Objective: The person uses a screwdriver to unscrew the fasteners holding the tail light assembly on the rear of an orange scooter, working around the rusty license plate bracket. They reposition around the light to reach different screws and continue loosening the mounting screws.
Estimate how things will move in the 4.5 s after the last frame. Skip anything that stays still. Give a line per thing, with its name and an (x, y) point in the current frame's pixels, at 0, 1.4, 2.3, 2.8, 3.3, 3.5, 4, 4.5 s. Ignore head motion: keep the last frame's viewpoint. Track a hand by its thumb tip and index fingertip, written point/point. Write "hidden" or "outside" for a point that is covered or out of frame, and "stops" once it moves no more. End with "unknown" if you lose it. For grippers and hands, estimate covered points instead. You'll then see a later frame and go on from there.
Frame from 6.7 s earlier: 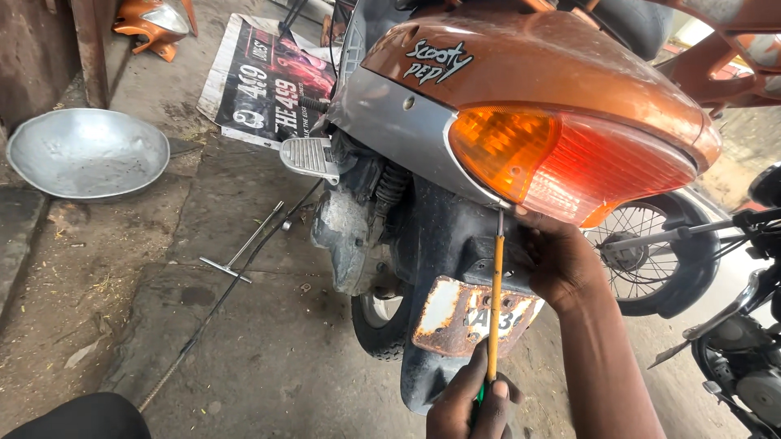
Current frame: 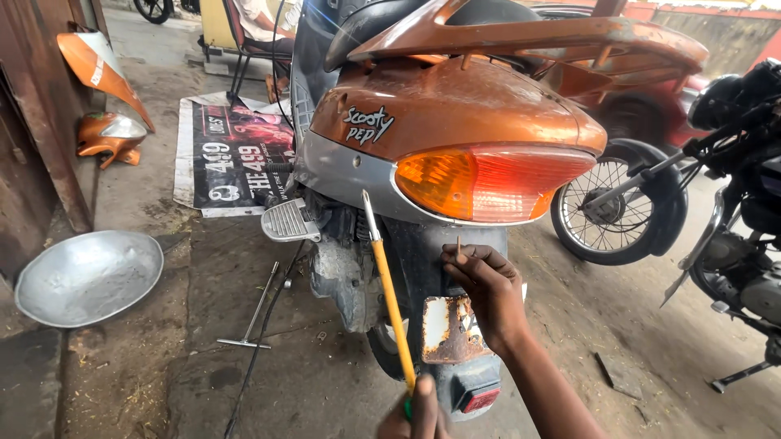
yellow screwdriver with green handle: (395, 320) (443, 254) (444, 250) (440, 252) (441, 249) (437, 248) (431, 245) (440, 243)
left hand: (428, 391)/(430, 402) (426, 234)/(431, 201) (412, 224)/(427, 205) (425, 227)/(426, 207) (421, 222)/(429, 204) (416, 222)/(426, 202) (404, 229)/(434, 206) (425, 227)/(430, 209)
right hand: (467, 257)/(460, 252) (466, 269)/(467, 207) (473, 256)/(466, 210) (483, 253)/(474, 211) (488, 252)/(475, 208) (493, 257)/(476, 221) (452, 245)/(444, 234) (488, 215)/(474, 225)

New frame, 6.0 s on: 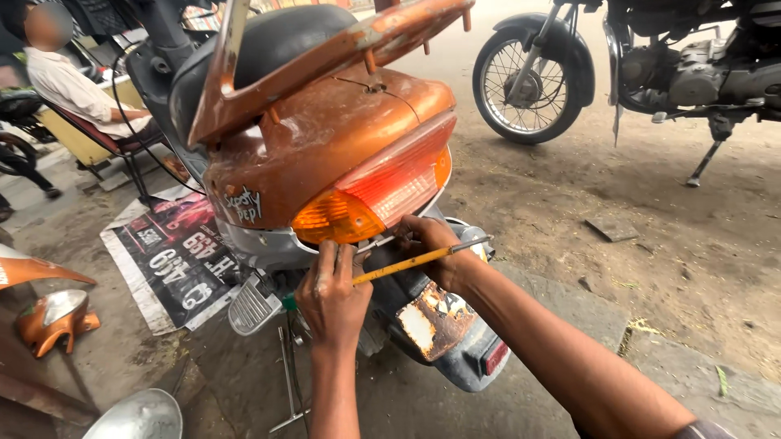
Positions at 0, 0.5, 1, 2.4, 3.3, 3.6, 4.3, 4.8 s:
yellow screwdriver with green handle: (384, 271) (387, 270) (384, 279) (380, 270) (335, 283) (341, 291) (348, 295) (324, 295)
silver scooter side panel: (262, 245) (262, 245) (262, 245) (262, 245) (306, 241) (314, 236) (303, 241) (281, 235)
left hand: (354, 265)/(348, 247) (355, 254)/(346, 244) (361, 257)/(348, 251) (356, 259)/(345, 243) (361, 277)/(362, 266) (360, 281)/(361, 275) (358, 267)/(366, 262) (345, 258)/(346, 242)
right hand: (400, 228)/(404, 235) (401, 221)/(396, 229) (394, 224)/(383, 239) (408, 218)/(400, 231) (419, 236)/(414, 220) (436, 227)/(436, 215) (407, 244)/(406, 234) (406, 228)/(397, 212)

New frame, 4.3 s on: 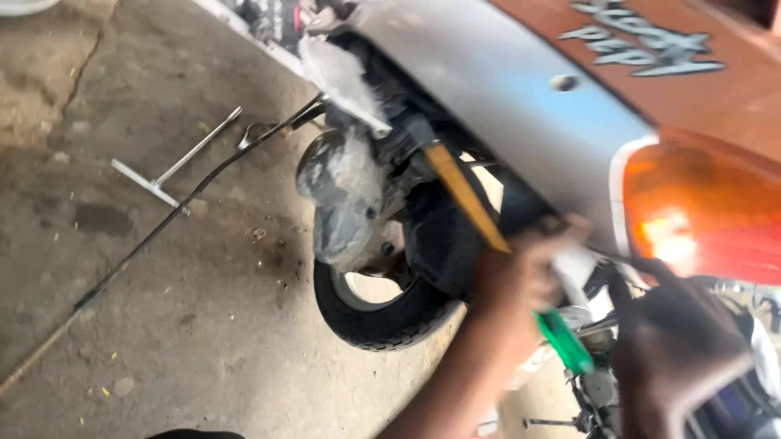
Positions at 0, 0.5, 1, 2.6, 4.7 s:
yellow screwdriver with green handle: (488, 229) (527, 209) (542, 200) (493, 188) (680, 255)
silver scooter side panel: (549, 122) (670, 66) (706, 72) (669, 61) (762, 194)
left hand: (581, 236)/(573, 237) (625, 217)/(591, 194) (607, 207)/(585, 200) (540, 194)/(541, 193) (728, 256)/(660, 275)
right hand: (615, 278)/(632, 271) (677, 277)/(712, 257) (683, 281)/(736, 257) (711, 293)/(748, 268) unknown

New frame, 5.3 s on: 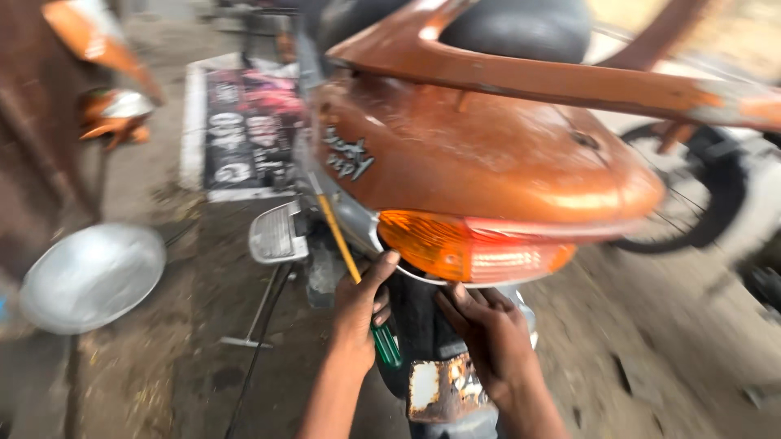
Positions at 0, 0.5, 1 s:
silver scooter side panel: (345, 213) (336, 208) (333, 203)
left hand: (396, 260)/(391, 269) (394, 255)/(389, 257) (374, 246)/(374, 251)
right hand: (470, 289)/(461, 273) (462, 289)/(457, 279) (474, 297)/(475, 294)

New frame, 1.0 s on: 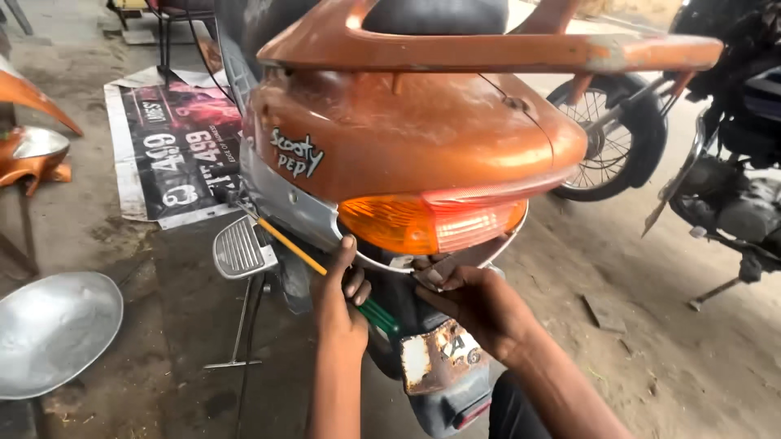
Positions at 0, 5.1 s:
yellow screwdriver with green handle: (317, 268) (187, 314)
silver scooter side panel: (293, 205) (337, 185)
left hand: (342, 239)/(343, 245) (211, 312)/(207, 299)
right hand: (446, 269)/(445, 265) (359, 355)/(362, 322)

